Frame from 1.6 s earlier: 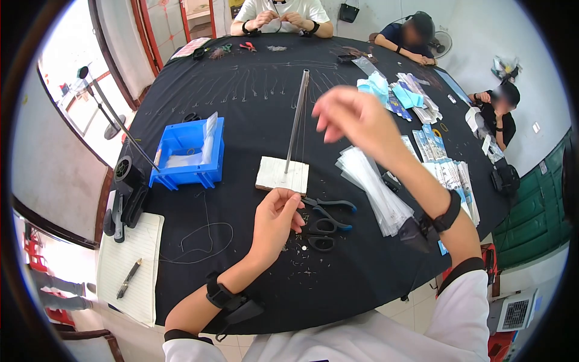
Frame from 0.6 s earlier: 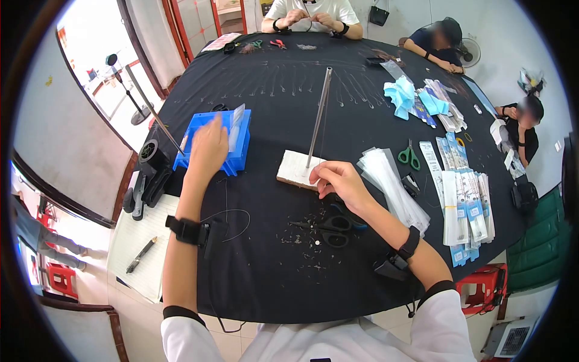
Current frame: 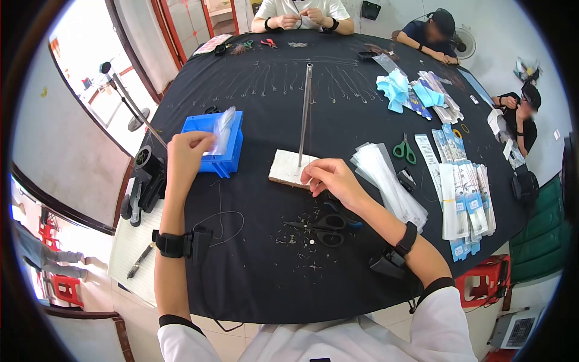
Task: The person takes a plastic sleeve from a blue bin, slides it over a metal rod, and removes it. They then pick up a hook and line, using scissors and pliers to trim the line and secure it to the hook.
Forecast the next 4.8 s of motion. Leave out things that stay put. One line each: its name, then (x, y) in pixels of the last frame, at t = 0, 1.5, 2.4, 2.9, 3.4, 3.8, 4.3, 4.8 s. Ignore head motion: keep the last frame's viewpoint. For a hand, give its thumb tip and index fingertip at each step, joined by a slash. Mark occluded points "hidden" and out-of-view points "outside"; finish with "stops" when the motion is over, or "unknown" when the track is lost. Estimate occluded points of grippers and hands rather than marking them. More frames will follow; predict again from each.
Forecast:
clear plastic sleeve: hidden (221, 134) (261, 151) (283, 179) (280, 55) (285, 54) (302, 66) (306, 75)
left hand: (210, 136)/(208, 135) (218, 137)/(209, 142) (251, 126)/(259, 138) (292, 187)/(293, 189) (293, 50)/(295, 62) (295, 55)/(296, 68) (313, 93)/(309, 94) (317, 121)/(319, 114)
right hand: (308, 169)/(302, 180) (310, 176)/(300, 184) (308, 190)/(298, 198) (308, 173)/(298, 180) (307, 176)/(299, 183) (308, 175)/(300, 183) (314, 170)/(306, 180) (322, 158)/(315, 168)

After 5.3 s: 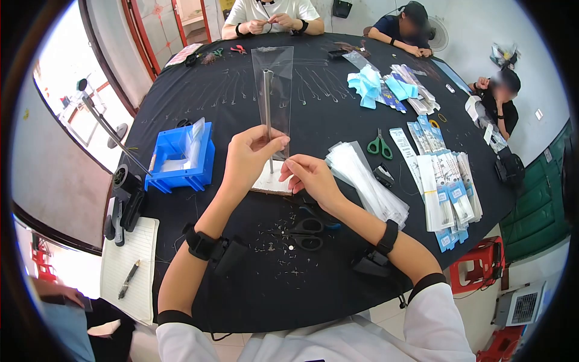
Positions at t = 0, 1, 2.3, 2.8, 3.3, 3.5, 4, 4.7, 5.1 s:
clear plastic sleeve: (273, 98) (268, 101) (272, 112) (272, 103) (364, 77) (419, 69) (369, 183) (367, 185) hidden
left hand: (283, 143)/(283, 138) (282, 155)/(280, 154) (284, 159)/(282, 156) (285, 153)/(282, 150) unknown
right hand: (289, 161)/(282, 172) (288, 160)/(281, 170) (277, 74)/(277, 72) (276, 61)/(276, 57) unknown

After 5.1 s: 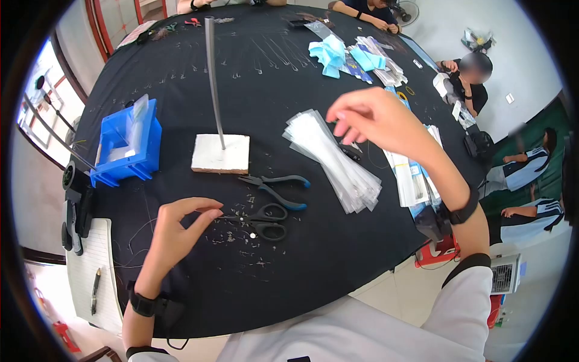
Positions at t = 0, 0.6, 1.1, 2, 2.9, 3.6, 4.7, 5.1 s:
left hand: (213, 211)/(215, 205) (198, 199)/(206, 197) stops
right hand: (340, 113)/(332, 122) (242, 83)/(241, 84) (235, 75)/(238, 76) (239, 75)/(243, 74) (241, 77)/(245, 74) (236, 76)/(239, 77) (233, 74)/(234, 71) (238, 36)/(254, 44)

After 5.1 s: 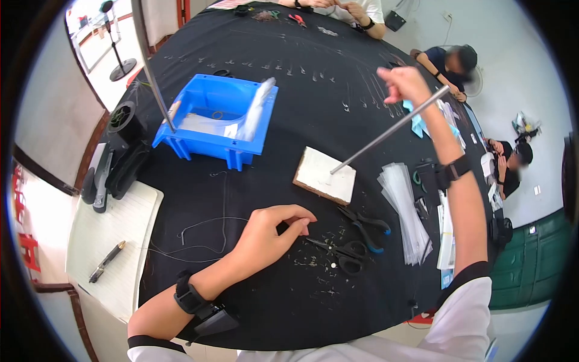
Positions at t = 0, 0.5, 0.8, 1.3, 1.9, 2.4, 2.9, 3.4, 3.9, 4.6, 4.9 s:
fishing line with hooks: (347, 98) (347, 98) (347, 98) (346, 98) (376, 110) (422, 277) (335, 279) (336, 262) (333, 265) (343, 259) (354, 268)
left hand: (304, 223)/(310, 219) (303, 222)/(311, 217) (306, 224)/(312, 216) (305, 224)/(311, 217) (304, 223)/(311, 221) (317, 237)/(322, 202) (328, 268)/(323, 264) (323, 258)/(323, 257) (324, 259)/(327, 255) (308, 250)/(311, 249) (310, 250)/(314, 240)
right hand: (380, 70)/(389, 86) (371, 87)/(375, 101) (352, 97)/(357, 102) (352, 96)/(354, 94) (376, 101)/(376, 102) (426, 226)/(418, 218) (329, 267)/(328, 262) (340, 253)/(335, 249) (329, 267)/(324, 262) (354, 254)/(357, 254) (366, 260)/(370, 263)

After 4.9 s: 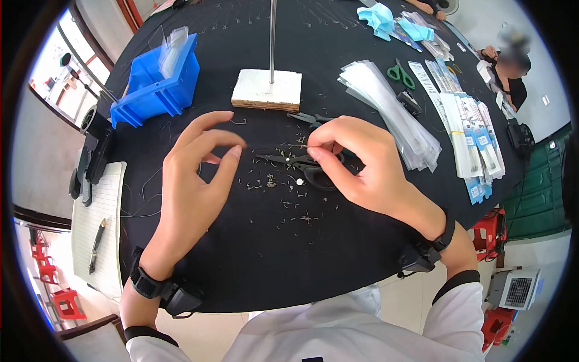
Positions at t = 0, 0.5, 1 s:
fishing line with hooks: (271, 147) (263, 185) (289, 181)
left hand: (232, 152)/(237, 140) (266, 193)/(286, 139) (237, 138)/(268, 146)
right hand: (317, 150)/(321, 151) (313, 189)/(313, 187) (308, 208)/(308, 200)

